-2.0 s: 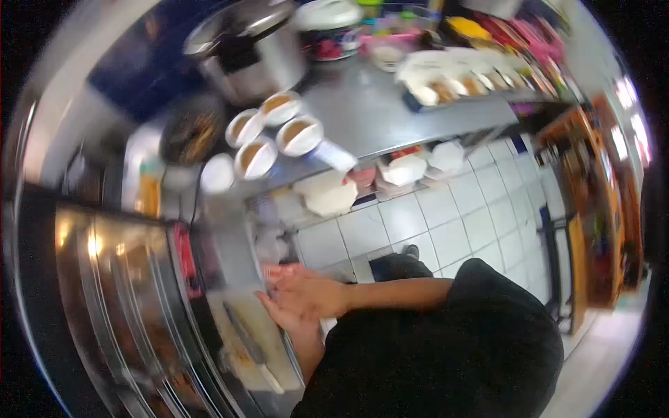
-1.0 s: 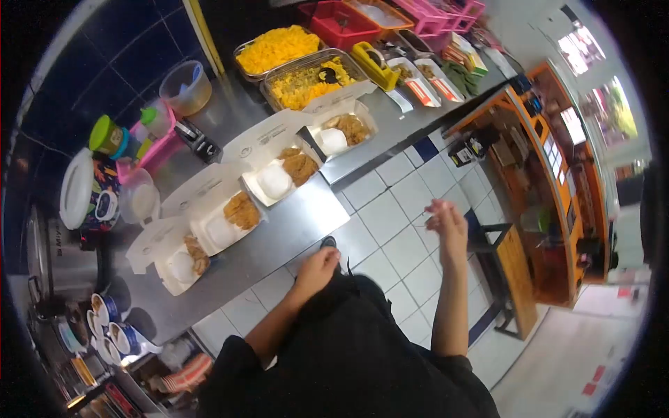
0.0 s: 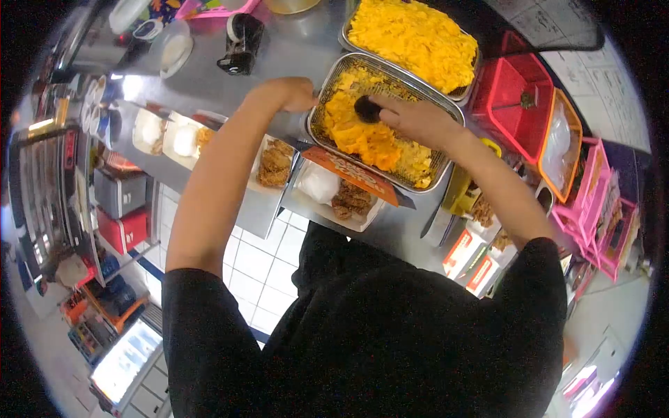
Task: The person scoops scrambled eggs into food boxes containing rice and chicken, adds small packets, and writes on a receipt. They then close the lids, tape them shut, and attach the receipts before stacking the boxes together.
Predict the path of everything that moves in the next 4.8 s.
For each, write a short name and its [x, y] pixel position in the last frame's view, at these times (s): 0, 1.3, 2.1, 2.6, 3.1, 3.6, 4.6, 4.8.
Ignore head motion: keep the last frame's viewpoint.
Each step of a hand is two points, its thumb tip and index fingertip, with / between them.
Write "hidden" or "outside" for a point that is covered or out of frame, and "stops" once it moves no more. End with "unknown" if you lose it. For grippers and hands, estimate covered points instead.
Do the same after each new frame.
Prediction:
black serving scoop: [368, 109] [383, 133] [409, 163] [442, 166] [387, 263] [338, 226] [318, 195] [319, 195]
wrapped white rice ball: [318, 184] [318, 184] [318, 184] [318, 184] [334, 180] stops
left hand: [316, 91]/[299, 92] [314, 102]/[315, 97] [311, 105]/[313, 96] [304, 204]/[295, 204] [320, 219]/[307, 190] [293, 203]/[295, 189] [303, 232]/[304, 222] [294, 233]/[295, 225]
right hand: [391, 122]/[380, 105] [411, 147]/[400, 143] [423, 169]/[436, 164] [450, 171]/[464, 175] [402, 267]/[405, 273] [346, 235]/[349, 245] [316, 230]/[317, 218] [319, 226]/[320, 217]

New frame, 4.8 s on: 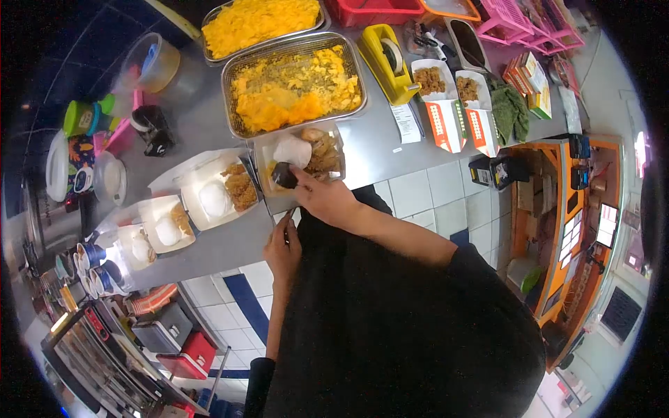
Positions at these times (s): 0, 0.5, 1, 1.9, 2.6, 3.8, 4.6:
black serving scoop: [285, 176] [352, 65] [270, 83] [272, 94] [329, 87] [196, 218] [320, 49]
left hand: [291, 222]/[287, 215] [263, 218]/[263, 212] [278, 220]/[277, 217] [360, 100]/[377, 102] [398, 106]/[397, 114] [169, 255]/[164, 239] [352, 221]/[357, 209]
right hand: [303, 198]/[298, 190] [360, 89]/[377, 100] [295, 81]/[292, 80] [300, 83]/[292, 83] [339, 81]/[345, 72] [217, 232]/[217, 229] [342, 58]/[349, 52]

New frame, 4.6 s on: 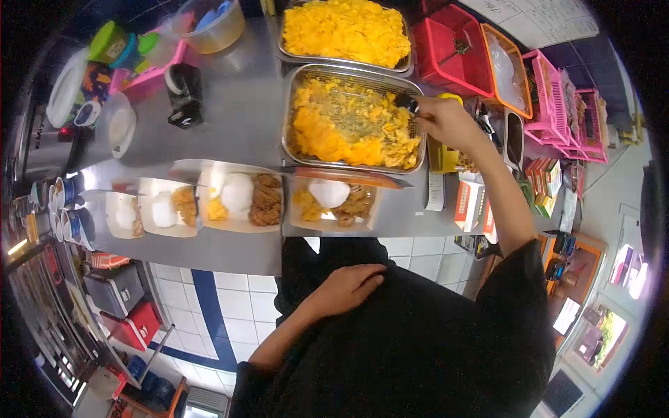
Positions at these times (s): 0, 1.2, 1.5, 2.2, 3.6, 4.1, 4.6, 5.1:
black serving scoop: [406, 102] [385, 146] [218, 213] [392, 108] [393, 128] [396, 144] [408, 125] [376, 129]
left hand: [377, 279]/[381, 266] [369, 275]/[371, 258] [287, 297]/[296, 280] [388, 264]/[394, 260] [429, 160]/[405, 154] [428, 172]/[410, 159] [424, 175]/[405, 166] [269, 272]/[273, 264]
right hand: [421, 122]/[429, 120] [412, 157]/[422, 159] [236, 227]/[243, 223] [408, 126]/[423, 136] [406, 131]/[417, 126] [424, 147]/[420, 142] [422, 124]/[431, 123] [411, 142]/[405, 132]

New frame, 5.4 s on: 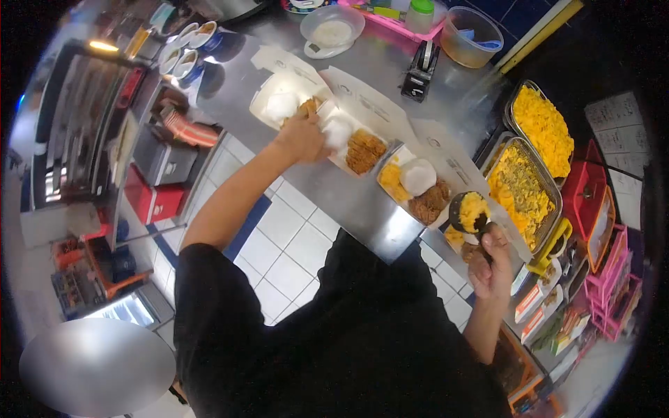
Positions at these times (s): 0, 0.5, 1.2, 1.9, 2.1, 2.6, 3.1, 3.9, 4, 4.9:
black serving scoop: [470, 213] [342, 129] [396, 145] [534, 230] [535, 226] [528, 237] [543, 220] [533, 230] [530, 233] [527, 241]
left hand: [332, 149]/[315, 138] [294, 132]/[303, 122] [324, 198]/[333, 192] [524, 267]/[519, 259] [521, 261]/[518, 255] [525, 260]/[519, 251] [527, 262]/[519, 255] stops
right hand: [486, 232]/[492, 236] [346, 158]/[350, 157] [426, 173]/[433, 184] [538, 244]/[540, 242] [538, 243]/[541, 240] [537, 248]/[537, 244] [546, 235]/[551, 236] [537, 245]/[539, 241] [535, 246]/[538, 241] [534, 253]/[536, 247]

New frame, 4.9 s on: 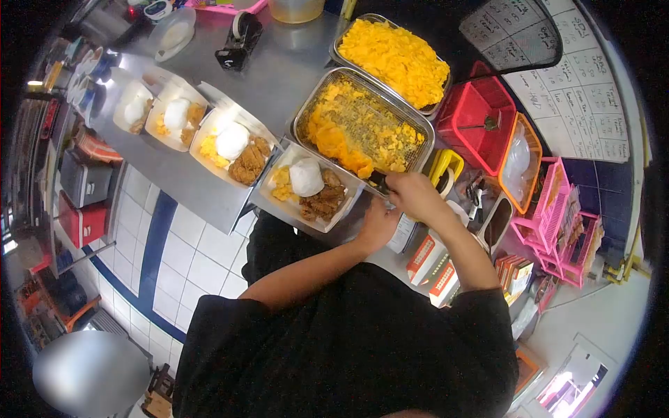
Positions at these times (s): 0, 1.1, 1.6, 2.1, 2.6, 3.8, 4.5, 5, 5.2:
black serving scoop: [377, 181] [212, 146] [149, 122] [127, 125] [113, 107] [417, 151] [392, 182] [391, 168] [395, 172]
left hand: [397, 207]/[386, 199] [260, 268]/[280, 257] [138, 206]/[154, 195] [121, 117]/[119, 116] [96, 127]/[98, 118] [112, 126]/[116, 124] [392, 196]/[395, 201] [388, 191]/[394, 196] [385, 193]/[392, 195]
right hand: [392, 194]/[395, 187] [229, 157]/[237, 161] [152, 131]/[156, 135] [132, 128]/[136, 133] [118, 113]/[123, 111] [421, 173]/[426, 183] [412, 195]/[410, 188] [408, 176]/[409, 169] [405, 184]/[408, 180]

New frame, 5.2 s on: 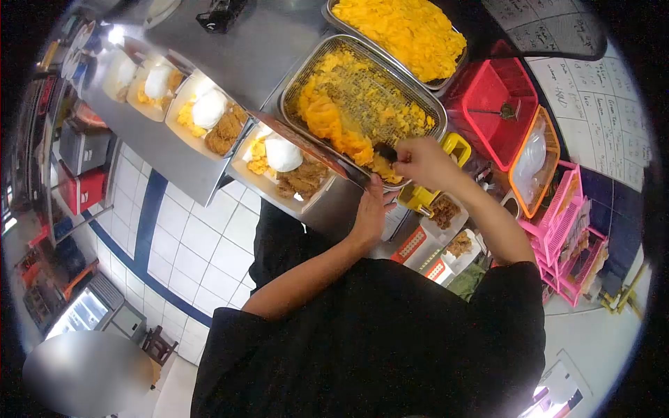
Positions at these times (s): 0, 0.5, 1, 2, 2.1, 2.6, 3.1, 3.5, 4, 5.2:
black serving scoop: [386, 153] [346, 107] [388, 155] [373, 41] [256, 31] [127, 89] [98, 81] [99, 80] [87, 78] hidden
left hand: [372, 175]/[383, 177] [373, 177]/[383, 175] [374, 175]/[392, 177] [316, 268]/[328, 251] [259, 257]/[282, 237] [122, 202]/[144, 189] [105, 184]/[126, 175] [106, 181]/[124, 173] [130, 178]/[148, 172] [267, 282]/[265, 271]
right hand: [396, 167]/[402, 163] [371, 123]/[374, 115] [408, 168]/[410, 161] [407, 77]/[401, 66] [292, 61]/[293, 51] [130, 96]/[135, 98] [101, 88]/[104, 84] [103, 93]/[105, 89] [95, 89]/[99, 91] [299, 296]/[298, 285]

